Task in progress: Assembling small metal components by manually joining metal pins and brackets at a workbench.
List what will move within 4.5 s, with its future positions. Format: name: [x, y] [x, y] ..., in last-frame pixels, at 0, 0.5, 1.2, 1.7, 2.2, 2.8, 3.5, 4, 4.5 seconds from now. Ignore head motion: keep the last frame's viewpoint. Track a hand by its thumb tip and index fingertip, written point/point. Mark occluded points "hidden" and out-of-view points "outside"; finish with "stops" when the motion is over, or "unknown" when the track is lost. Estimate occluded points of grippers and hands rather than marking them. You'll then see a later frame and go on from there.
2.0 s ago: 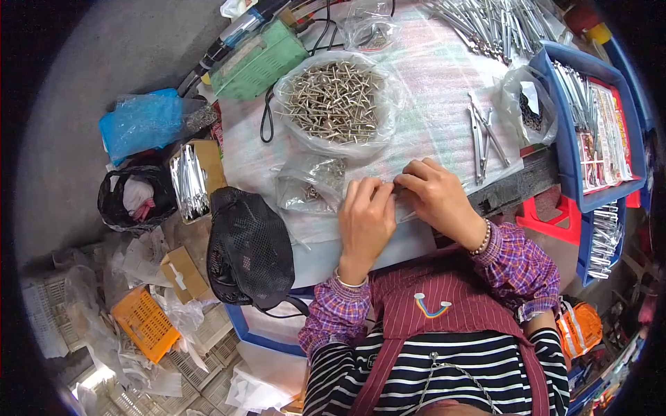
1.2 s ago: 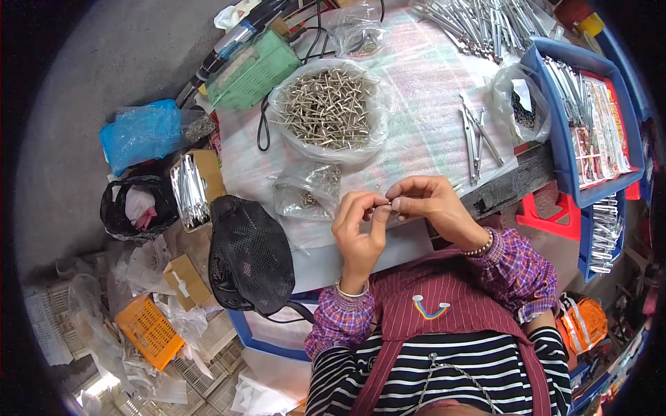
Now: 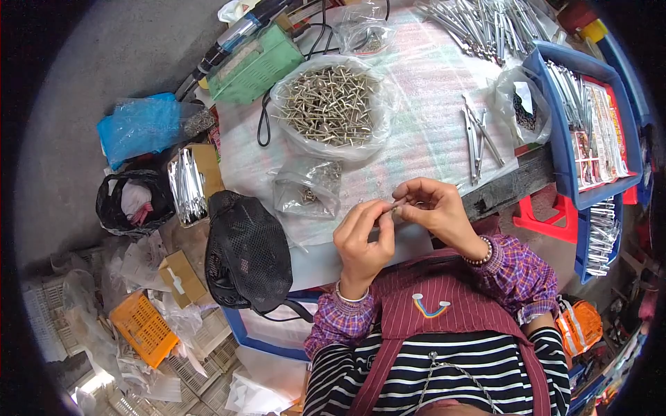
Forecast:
silver metal compass leg: hidden hidden hidden [436, 198] [434, 200] [431, 203] [424, 208] hidden hidden
left hand: [384, 214]/[386, 205] [383, 216]/[385, 207] [381, 211]/[381, 204] [382, 209]/[383, 205] [380, 212]/[378, 204] [382, 210]/[380, 205] [382, 210]/[381, 204] [355, 209]/[358, 201] [352, 213]/[355, 206]
right hand: [401, 211]/[395, 196] [399, 212]/[396, 197] [402, 214]/[401, 203] [402, 218]/[402, 213] [397, 211]/[396, 201] [402, 212]/[403, 204] [409, 206]/[408, 199] [415, 187]/[411, 179] [420, 188]/[416, 179]

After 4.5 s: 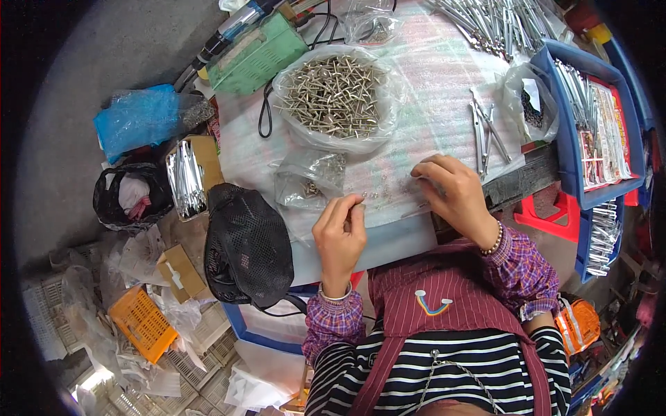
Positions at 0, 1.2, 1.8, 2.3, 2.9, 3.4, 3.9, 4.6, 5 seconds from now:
silver metal compass leg: hidden hidden hidden hidden hidden hidden hidden [432, 205] [456, 188]
left hand: [355, 208]/[359, 201] [357, 218]/[357, 212] [378, 214]/[376, 206] [395, 214]/[389, 209] [374, 215]/[372, 212] [388, 207]/[391, 198] [320, 204]/[316, 192] [313, 189]/[312, 180] [308, 191]/[307, 186]
right hand: [425, 183]/[422, 173] [406, 194]/[400, 186] [404, 202]/[401, 192] [404, 210]/[400, 200] [420, 190]/[417, 182] [416, 198]/[411, 186] [425, 208]/[421, 203] [440, 209]/[433, 202] [453, 196]/[445, 196]

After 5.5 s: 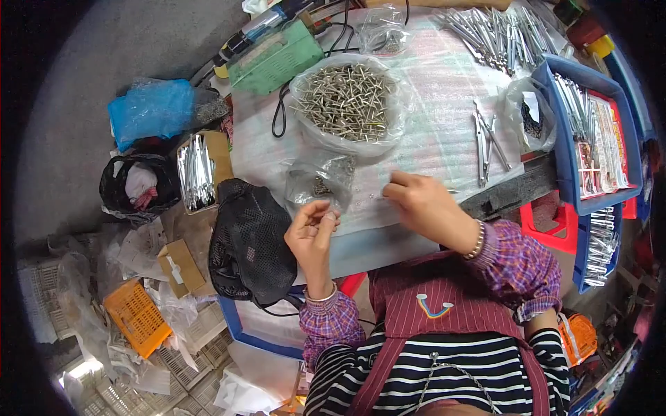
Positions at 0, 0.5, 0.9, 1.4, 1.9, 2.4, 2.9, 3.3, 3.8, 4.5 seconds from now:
silver metal compass leg: [423, 185] [393, 180] [379, 187] [432, 203] [427, 207] [425, 210] [432, 229] [437, 229] [421, 241] [416, 252]
small threaded metal pin: hidden hidden hidden [398, 216] [402, 222] [400, 223] [397, 223] [406, 223] [412, 231] hidden
left hand: [329, 213]/[326, 203] [333, 217]/[332, 208] [349, 211]/[346, 200] [397, 219]/[393, 209] [402, 228]/[398, 218] [402, 229]/[400, 220] [398, 224]/[398, 219] [404, 221]/[403, 217] [411, 229]/[410, 227] [410, 245]/[413, 240]
right hand: [400, 201]/[396, 195] [364, 198]/[360, 191] [384, 192]/[378, 182] [413, 215]/[410, 204] [411, 221]/[404, 206] [408, 225]/[402, 212] [432, 224]/[422, 219] [432, 235]/[414, 228] [433, 248]/[433, 235] [426, 256]/[429, 243]

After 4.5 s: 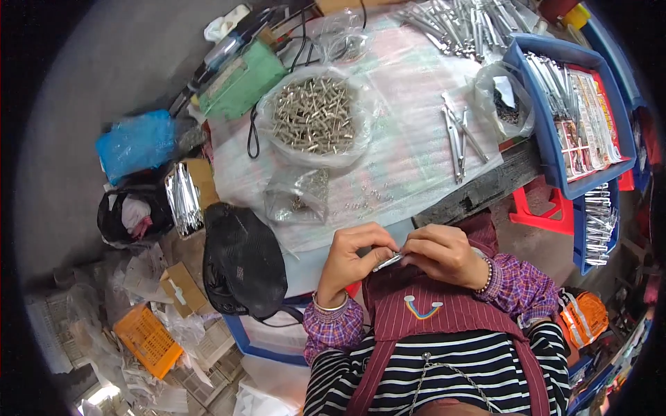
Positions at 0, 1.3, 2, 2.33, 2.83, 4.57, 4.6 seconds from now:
silver metal compass leg: [396, 259] [398, 245] [408, 247] [404, 253] [402, 250] [395, 251] [395, 251]
left hand: [390, 253]/[392, 247] [390, 241]/[394, 232] [403, 242]/[404, 239] [403, 243]/[403, 244] [399, 242]/[400, 243] [396, 257]/[392, 244] [397, 257]/[392, 243]
right hand: [407, 261]/[407, 249] [414, 251]/[414, 239] [419, 252]/[421, 239] [415, 254]/[416, 242] [413, 255]/[415, 243] [405, 258]/[410, 248] [405, 258]/[410, 248]

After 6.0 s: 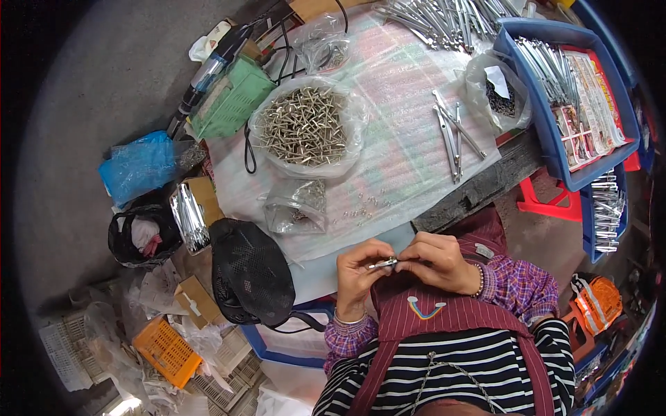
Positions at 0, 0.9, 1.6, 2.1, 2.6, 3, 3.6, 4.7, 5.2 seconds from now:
silver metal compass leg: [389, 263] [387, 261] [367, 256] [363, 251] [369, 239] [383, 240] [394, 246] [404, 235] [382, 231]
small threaded metal pin: hidden hidden hidden hidden [385, 229] [403, 238] hidden [413, 227] hidden
left hand: [392, 266]/[390, 256] [388, 259]/[383, 253] [364, 253]/[362, 246] [359, 246]/[358, 241] [364, 236]/[360, 227] [377, 238]/[373, 229] [387, 241]/[386, 233] [400, 239]/[398, 228] [387, 232]/[380, 225]
right hand: [401, 269]/[405, 258] [399, 265]/[402, 252] [344, 149]/[338, 144] [341, 152]/[340, 149] [399, 232]/[389, 220] [408, 249]/[402, 234] [411, 256]/[408, 245] [418, 240]/[413, 236] [467, 159]/[471, 143]

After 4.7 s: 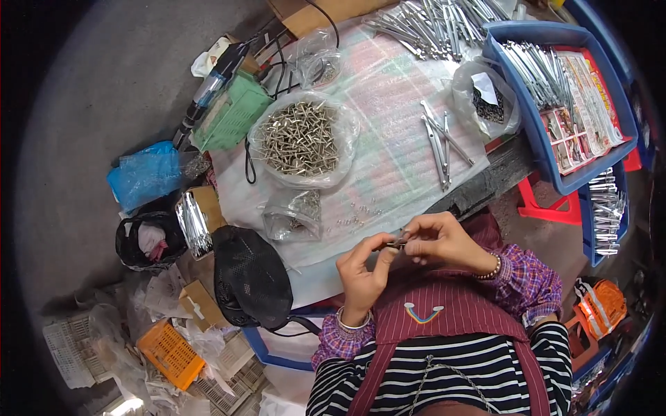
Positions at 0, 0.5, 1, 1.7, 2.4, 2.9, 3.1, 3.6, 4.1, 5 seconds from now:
silver metal compass leg: [393, 244] [372, 241] [388, 181] [454, 102] [397, 96] [325, 243] [339, 245] [385, 239] [384, 243] [377, 234]
silver metal compass leg: [455, 145] [450, 149] [483, 157] [488, 205] [446, 210] [378, 217] [401, 212] [428, 210] [430, 211] [422, 212]
left hand: [390, 248]/[388, 238] [375, 241]/[370, 234] [395, 179]/[399, 168] [477, 107]/[481, 100] [421, 105]/[416, 103] [335, 231]/[336, 227] [348, 232]/[348, 225] [397, 240]/[395, 229] [402, 247]/[401, 237] [395, 233]/[392, 226]
right hand: [406, 249]/[401, 245] [454, 168]/[458, 151] [477, 175]/[476, 154] [480, 216]/[475, 207] [440, 216]/[436, 203] [393, 218]/[386, 210] [395, 225]/[392, 213] [407, 234]/[403, 226] [407, 239]/[402, 224] [426, 219]/[404, 215]

